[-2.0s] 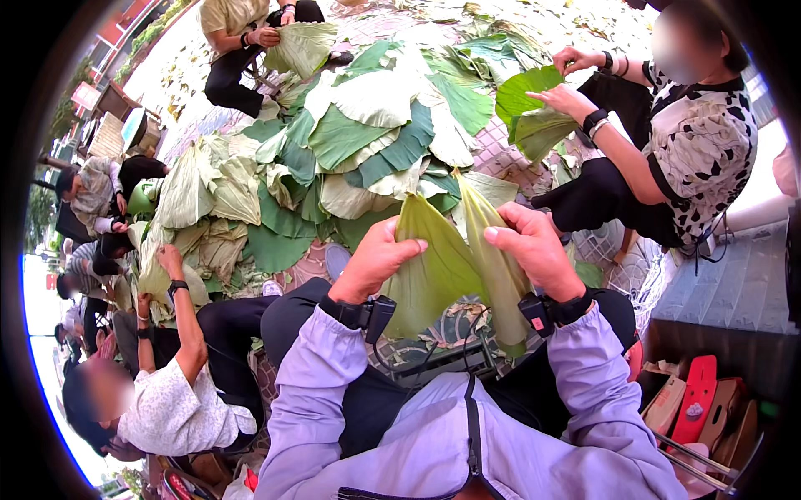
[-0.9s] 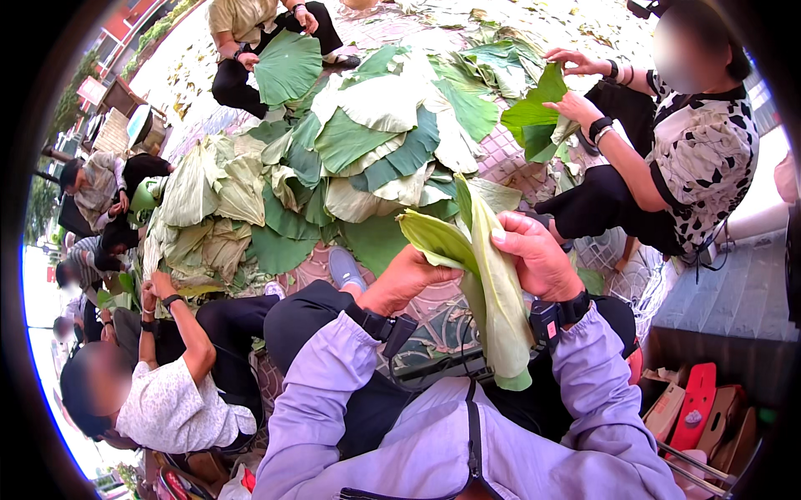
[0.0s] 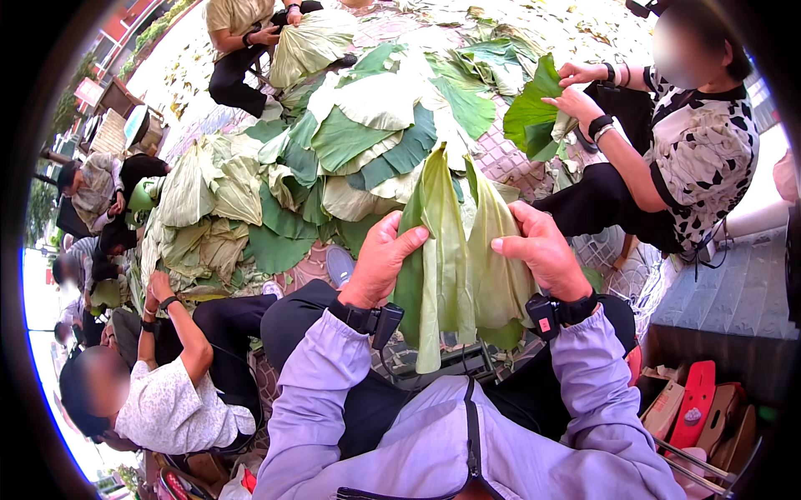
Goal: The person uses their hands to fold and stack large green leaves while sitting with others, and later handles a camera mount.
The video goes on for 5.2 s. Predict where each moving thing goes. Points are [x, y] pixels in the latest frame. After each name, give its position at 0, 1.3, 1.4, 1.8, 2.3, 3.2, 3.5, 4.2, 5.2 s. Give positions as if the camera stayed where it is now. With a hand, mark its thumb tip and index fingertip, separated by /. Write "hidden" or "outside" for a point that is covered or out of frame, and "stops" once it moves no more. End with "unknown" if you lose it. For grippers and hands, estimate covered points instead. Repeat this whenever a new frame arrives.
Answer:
pale green folded lotus leaf: [457, 260] [458, 260] [458, 261] [456, 259] [457, 255] [446, 253] [440, 248] [426, 246] [399, 238]
left hand: [425, 231]/[432, 216] [424, 231]/[428, 220] [420, 230]/[422, 217] [422, 241]/[424, 221] [427, 241]/[432, 217] [412, 226]/[410, 205] [403, 222]/[403, 204] [387, 216]/[386, 197] [371, 219]/[368, 199]
right hand: [498, 246]/[487, 216] [497, 242]/[491, 211] [496, 250]/[488, 214] [501, 250]/[492, 230] [507, 228]/[507, 225] [516, 216]/[518, 211] [521, 215]/[522, 210] [527, 214]/[529, 214] [550, 224]/[546, 223]

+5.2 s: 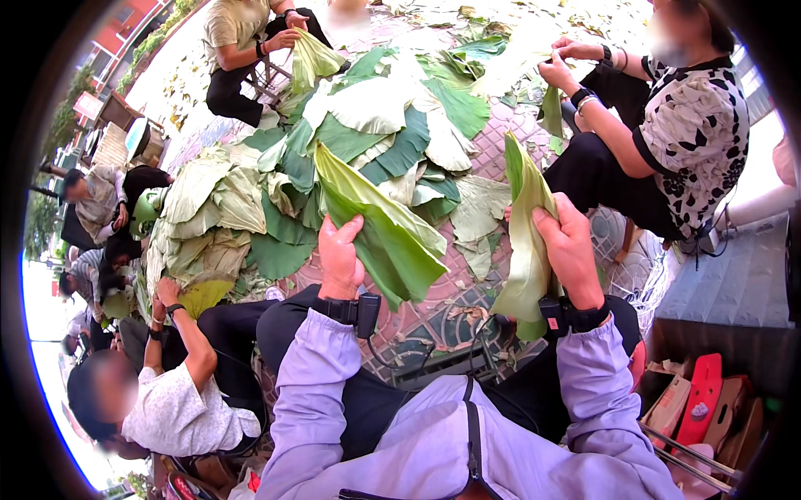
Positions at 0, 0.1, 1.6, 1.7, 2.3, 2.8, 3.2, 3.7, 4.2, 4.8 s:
pale green folded lotus leaf: [388, 234] [402, 236] [436, 307] [433, 306] [436, 305] [448, 313] [452, 315] [452, 320] [449, 306] [426, 287]
left hand: [362, 217]/[359, 198] [381, 226]/[382, 204] [419, 282]/[431, 276] [416, 279]/[427, 273] [419, 280]/[424, 266] [439, 283]/[440, 266] [447, 283]/[443, 268] [445, 286]/[447, 274] [420, 288]/[428, 274] [396, 286]/[398, 266]
right hand: [537, 213]/[534, 212] [521, 223]/[512, 221] [466, 319]/[468, 308] [467, 318]/[469, 307] [467, 306]/[464, 291] [453, 330]/[454, 290] [448, 337]/[452, 292] [459, 317]/[452, 288] [492, 275]/[476, 260] [499, 256]/[496, 250]

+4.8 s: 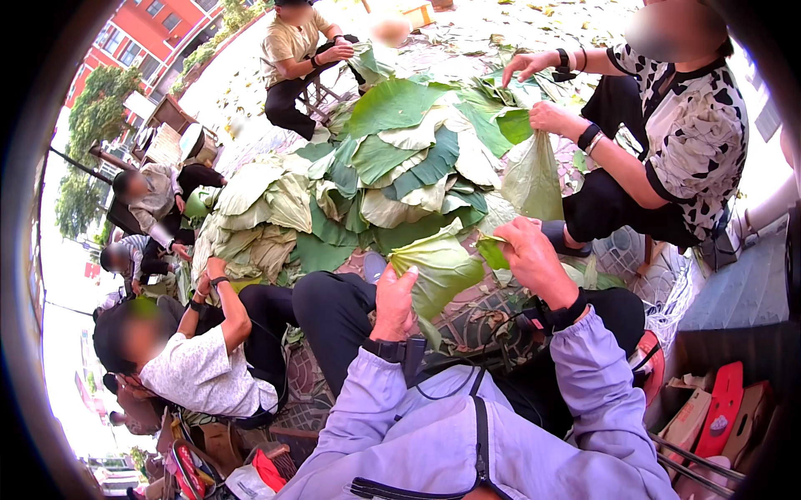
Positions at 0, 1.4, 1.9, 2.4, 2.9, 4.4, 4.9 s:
pale green folded lotus leaf: [441, 269] [453, 266] [467, 262] [450, 261] [457, 290] [486, 312] [455, 267]
left hand: [416, 269]/[419, 252] [454, 279]/[459, 261] [433, 271]/[437, 260] [415, 275]/[421, 260] [439, 290]/[445, 280] [458, 308]/[457, 299] [399, 245]/[400, 244]
right hand: [503, 242]/[501, 237] [469, 290]/[470, 277] [466, 298]/[462, 282] [494, 257]/[496, 243] [479, 278]/[480, 269] [497, 279]/[501, 272] [499, 273]/[506, 265]

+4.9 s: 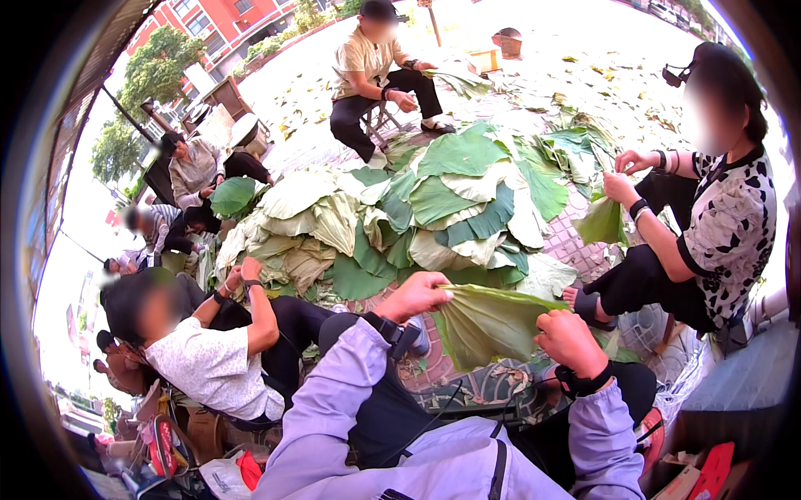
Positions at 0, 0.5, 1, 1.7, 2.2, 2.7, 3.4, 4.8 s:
pale green folded lotus leaf: [493, 322] [328, 185] [329, 196] stops
green fan-shaped lotus leaf: [468, 276] [468, 276] [468, 276] [468, 276] [468, 276] [468, 276] [468, 276] [456, 288]
left hand: [451, 294]/[451, 293] [310, 231]/[310, 238] [450, 293]/[448, 291] [472, 336]/[468, 328] [473, 337]/[471, 329] [479, 348]/[476, 341] [466, 347]/[463, 349] [481, 336]/[479, 338]
right hand: [540, 339]/[548, 332] [531, 337]/[534, 330] stops

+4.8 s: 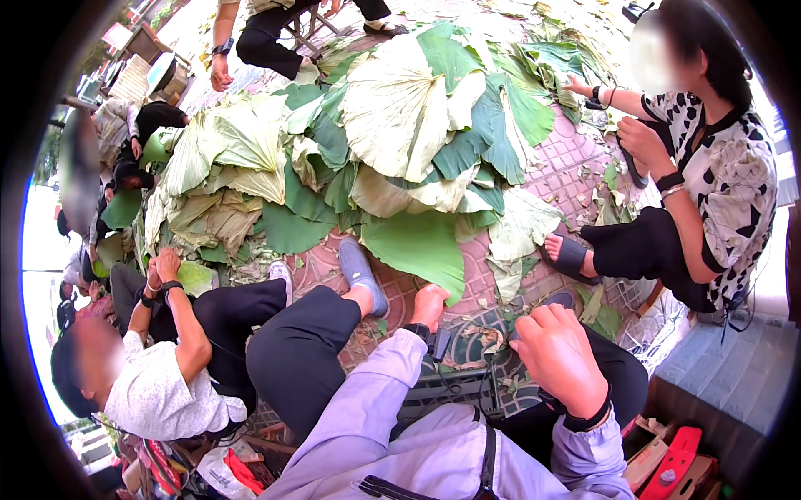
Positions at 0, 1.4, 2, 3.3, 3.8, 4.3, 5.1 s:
green fan-shaped lotus leaf: [417, 250] [520, 349] [538, 356] [535, 319] [519, 355] [524, 342] [517, 358]
left hand: [447, 292]/[446, 294] [452, 321]/[458, 308] [459, 319]/[456, 302] [444, 302]/[444, 297] [481, 298]/[480, 289] [465, 289]/[466, 240] [456, 289]/[464, 274]
right hand: [522, 347]/[529, 337] [539, 316]/[540, 312] [536, 320]/[542, 311] [606, 287]/[612, 273] [526, 315]/[527, 300] [528, 303]/[528, 294] [543, 319]/[540, 311]

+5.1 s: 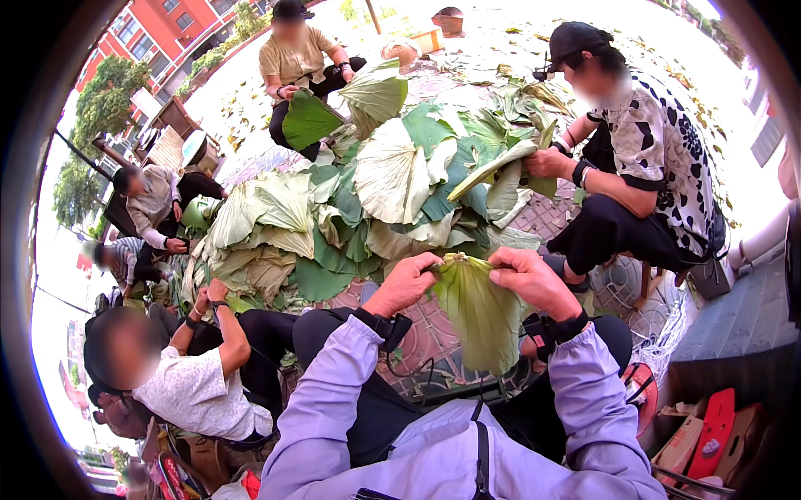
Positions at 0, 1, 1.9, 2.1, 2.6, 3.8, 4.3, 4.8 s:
left hand: [436, 278]/[442, 269] [444, 270]/[460, 259] [453, 272]/[465, 270] [451, 272]/[464, 267] [458, 278]/[467, 272] [450, 273]/[463, 262] [462, 276]/[467, 270] [472, 288]/[478, 283]
right hand: [493, 276]/[491, 272] [509, 250]/[506, 253] [519, 262]/[517, 264] [517, 260]/[516, 262] [505, 262]/[503, 265] [526, 273]/[514, 262] [517, 276]/[504, 267] [491, 284]/[484, 267]

